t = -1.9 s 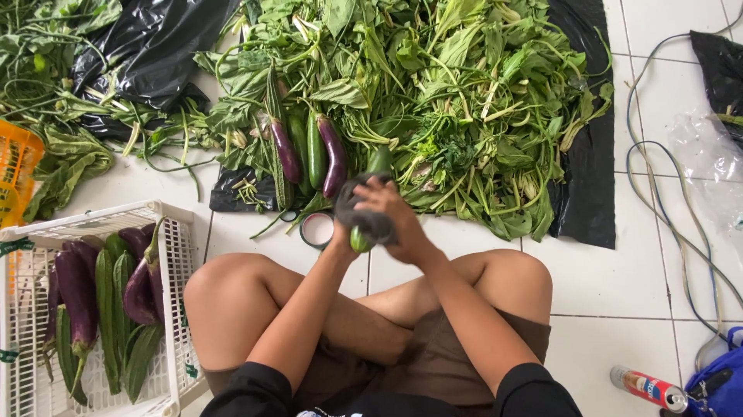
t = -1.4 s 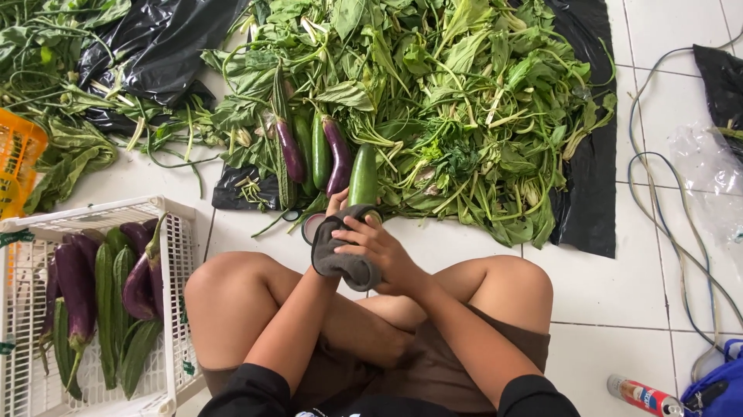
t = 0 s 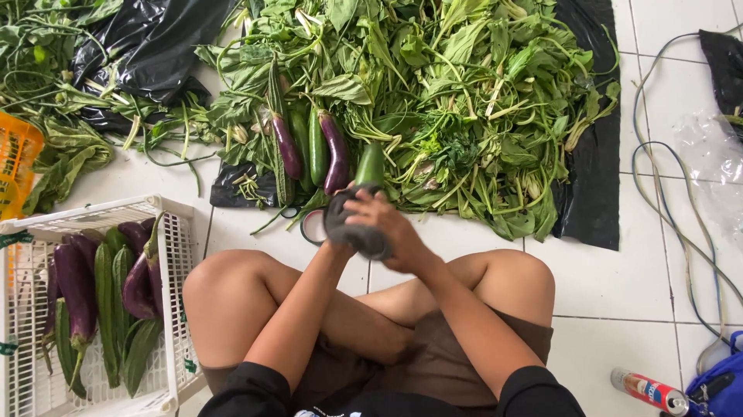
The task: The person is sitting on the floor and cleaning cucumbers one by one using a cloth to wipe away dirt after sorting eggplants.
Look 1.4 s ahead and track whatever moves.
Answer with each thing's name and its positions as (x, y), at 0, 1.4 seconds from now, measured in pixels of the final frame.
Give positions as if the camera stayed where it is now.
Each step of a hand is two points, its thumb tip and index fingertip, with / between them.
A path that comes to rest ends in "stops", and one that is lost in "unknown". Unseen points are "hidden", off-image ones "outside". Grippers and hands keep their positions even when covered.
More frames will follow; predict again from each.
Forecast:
dark gray cloth: (354, 224) (376, 189)
right hand: (358, 244)/(344, 218) (365, 211)/(365, 181)

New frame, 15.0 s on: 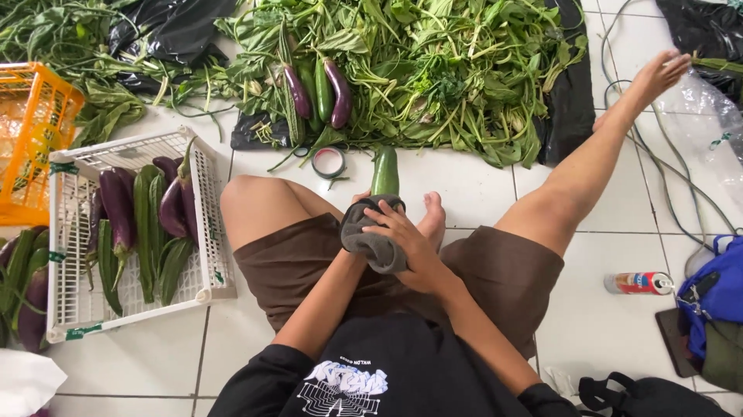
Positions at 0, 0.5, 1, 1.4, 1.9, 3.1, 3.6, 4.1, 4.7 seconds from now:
dark gray cloth: (371, 234) (371, 203) (384, 192) (381, 187) (375, 201) (394, 183) (377, 202) (369, 214) (370, 211)
right hand: (379, 257)/(360, 227) (371, 222)/(363, 195) (383, 225)/(381, 178) (380, 213)/(376, 180) (375, 217)/(370, 187) (391, 200)/(391, 169) (377, 219)/(370, 191) (369, 240)/(360, 205) (367, 233)/(360, 201)

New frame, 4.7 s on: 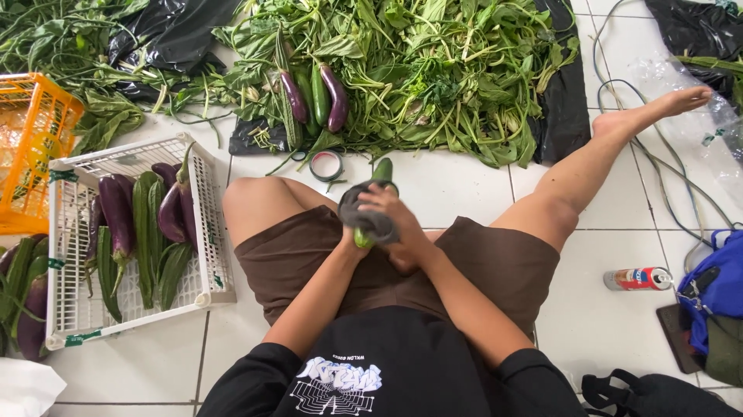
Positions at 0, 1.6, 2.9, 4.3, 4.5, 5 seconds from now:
dark gray cloth: (368, 212) (396, 138) (399, 176) (421, 195) stops
left hand: (366, 191)/(379, 207) (369, 190)/(392, 202) (372, 188)/(385, 201) (355, 182)/(381, 183) (360, 182)/(380, 186) (370, 185)/(386, 191)
right hand: (366, 234)/(358, 203) (437, 139)/(429, 136) (392, 193)/(397, 161) (458, 169)/(424, 173) (459, 174)/(428, 175) (450, 175)/(420, 180)

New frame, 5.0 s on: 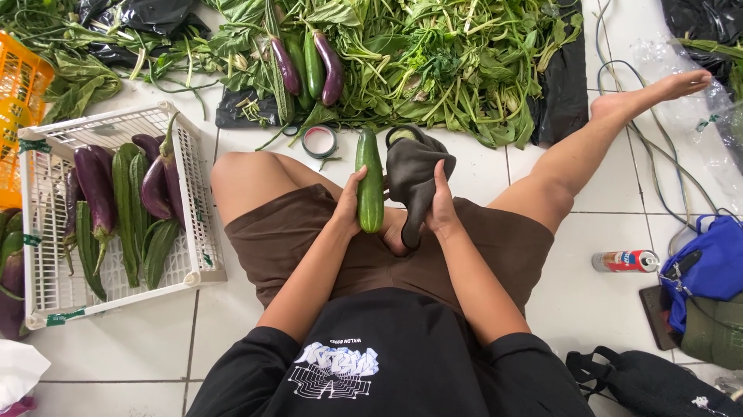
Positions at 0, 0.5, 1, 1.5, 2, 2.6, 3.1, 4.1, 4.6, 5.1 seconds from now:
green cucumber: (369, 181) (367, 179) (369, 181) (379, 196) (375, 189) (371, 191) (367, 182) (370, 185) stops
dark gray cloth: (414, 176) (413, 178) (413, 187) (389, 163) (369, 184) (371, 178) (351, 206) (364, 197) (384, 165) (376, 171)
left hand: (362, 166)/(377, 172) (356, 164)/(375, 168) (365, 166)/(369, 169) (367, 174)/(382, 184) (368, 173)/(376, 186) (363, 175)/(377, 180) (361, 175)/(374, 181) (355, 178)/(360, 180) (361, 173)/(370, 178) (355, 175)/(366, 178)
right hand: (446, 158)/(414, 163) (448, 158)/(415, 156) (444, 156)/(408, 158) (379, 183)/(397, 144) (368, 207)/(366, 169) (370, 211)/(372, 160) (353, 237)/(344, 195) (363, 234)/(365, 178) (383, 189)/(389, 149) (373, 191)/(377, 153)

